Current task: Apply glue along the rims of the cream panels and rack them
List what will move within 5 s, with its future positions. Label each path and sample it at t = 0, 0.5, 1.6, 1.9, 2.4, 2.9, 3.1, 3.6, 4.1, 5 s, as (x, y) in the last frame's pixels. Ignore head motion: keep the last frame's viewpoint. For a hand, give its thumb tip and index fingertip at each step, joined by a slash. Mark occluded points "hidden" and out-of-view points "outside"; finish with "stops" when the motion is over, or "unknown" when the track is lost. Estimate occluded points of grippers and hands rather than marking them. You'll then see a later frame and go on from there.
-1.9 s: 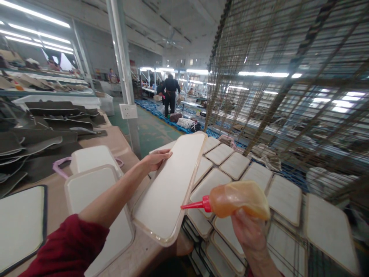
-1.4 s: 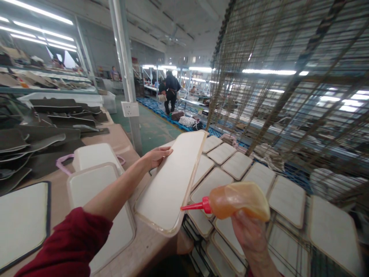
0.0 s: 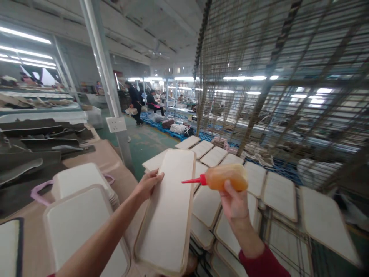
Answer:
glue squeeze bottle with red nozzle: (224, 178) (225, 176) (219, 204) (218, 194) (224, 199) (230, 204) (230, 206) (226, 208) (222, 199) (222, 197)
cream rounded rectangular panel: (170, 206) (174, 217) (153, 224) (146, 221) (143, 219) (159, 221) (161, 220) (163, 219) (163, 217) (166, 213)
left hand: (169, 174)/(167, 172) (178, 189)/(181, 181) (154, 199)/(163, 183) (147, 199)/(160, 184) (148, 196)/(161, 180) (164, 195)/(173, 180) (167, 194)/(176, 178) (169, 193)/(177, 178) (169, 190)/(176, 175) (172, 188)/(178, 176)
right hand: (226, 179)/(229, 172) (224, 177)/(234, 169) (220, 207)/(226, 197) (217, 196)/(226, 188) unknown

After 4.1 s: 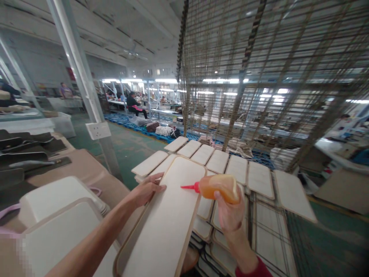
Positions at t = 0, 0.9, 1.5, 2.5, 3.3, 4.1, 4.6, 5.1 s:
glue squeeze bottle with red nozzle: (217, 188) (217, 186) (324, 252) hidden outside (263, 201) hidden hidden
cream rounded rectangular panel: (165, 215) (167, 211) (192, 202) (267, 234) (269, 235) hidden hidden hidden
cream rounded rectangular panel: (65, 242) (65, 242) (65, 242) (65, 242) (65, 242) (65, 242) (87, 260) (85, 262)
left hand: (168, 189)/(172, 174) (170, 186)/(174, 175) (189, 185)/(189, 179) (253, 211)/(251, 200) (261, 220)/(256, 206) (133, 260)/(121, 253) (58, 236)/(36, 229) (51, 240)/(31, 236)
right hand: (212, 190)/(222, 183) (212, 193)/(223, 183) (333, 249)/(328, 244) unknown

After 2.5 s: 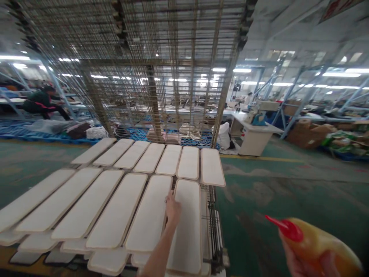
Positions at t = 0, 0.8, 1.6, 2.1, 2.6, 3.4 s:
glue squeeze bottle with red nozzle: hidden (287, 228) (159, 204) hidden hidden hidden
left hand: (175, 204)/(174, 193) (179, 213)/(176, 199) outside unknown

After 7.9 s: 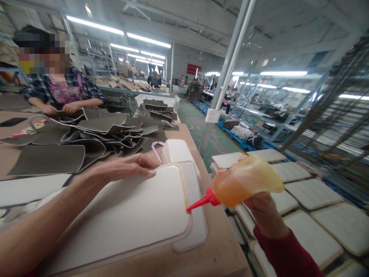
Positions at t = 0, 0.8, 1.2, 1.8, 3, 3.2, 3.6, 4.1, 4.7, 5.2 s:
glue squeeze bottle with red nozzle: (243, 182) (242, 184) (243, 181) (240, 176) (226, 170) (226, 171) (225, 173) (223, 177) (222, 180) (220, 184)
cream rounded rectangular panel: (120, 215) (124, 212) (131, 204) (144, 198) (147, 201) stops
left hand: (156, 176)/(159, 182) (151, 172)/(160, 170) (151, 167)/(159, 163) (154, 165)/(159, 162) (153, 163)/(154, 162) (153, 163)/(153, 162) (153, 161)/(152, 163) (155, 158)/(153, 158) (154, 154)/(151, 156) (152, 153)/(149, 154)
right hand: (240, 187)/(242, 171) (240, 189)/(244, 169) (240, 188)/(247, 167) (236, 180)/(249, 170) (224, 176)/(232, 163) (223, 176)/(231, 163) (222, 179)/(230, 163) (222, 182)/(226, 168) (222, 187)/(220, 171) (222, 189)/(218, 169)

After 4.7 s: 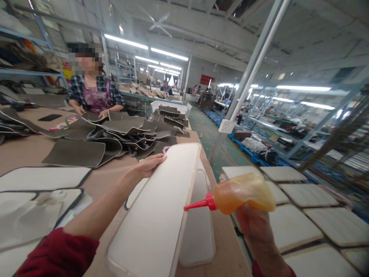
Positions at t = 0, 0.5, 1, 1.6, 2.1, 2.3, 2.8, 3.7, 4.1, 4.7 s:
glue squeeze bottle with red nozzle: (241, 194) (239, 197) (233, 202) (247, 157) (236, 167) (228, 177) (234, 169) (230, 175) (225, 187) (224, 196)
cream rounded rectangular panel: (160, 206) (159, 206) (160, 198) (160, 191) (159, 191) (158, 190) (152, 203) (154, 203) (155, 202) (154, 195)
left hand: (170, 159)/(167, 160) (167, 158)/(165, 158) (165, 156)/(162, 156) (166, 156)/(163, 155) (165, 156)/(164, 155) (163, 155)/(162, 155) (163, 154)/(160, 155) (163, 154)/(160, 154) (162, 154)/(159, 155) (158, 154)/(156, 155)
right hand: (243, 201)/(238, 184) (241, 204)/(236, 181) (232, 210)/(234, 189) (245, 159)/(254, 151) (235, 171)/(241, 161) (228, 184)/(232, 171) (231, 171)/(240, 160) (228, 179)/(234, 168) (223, 193)/(229, 177) (224, 203)/(226, 183)

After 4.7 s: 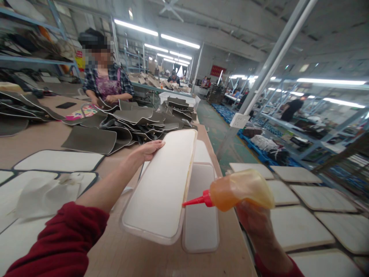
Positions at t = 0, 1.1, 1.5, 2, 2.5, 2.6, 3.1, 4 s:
glue squeeze bottle with red nozzle: (239, 192) (241, 198) (246, 201) (245, 207) (253, 183) (237, 192) (210, 198) (222, 203)
cream rounded rectangular panel: (164, 185) (162, 176) (163, 174) (167, 170) (167, 159) (166, 161) (170, 175) (188, 183)
left hand: (168, 145)/(166, 145) (159, 145)/(160, 143) (155, 145)/(157, 143) (150, 148)/(150, 140) (139, 152)/(141, 146) (140, 158)/(141, 152) (146, 179)/(149, 169) (190, 174)/(192, 172)
right hand: (239, 198)/(241, 179) (241, 205)/(245, 185) (242, 206)/(250, 191) (239, 210)/(252, 200) (255, 186)/(251, 177) (245, 191)/(239, 183) (215, 198)/(213, 197) (228, 204)/(224, 203)

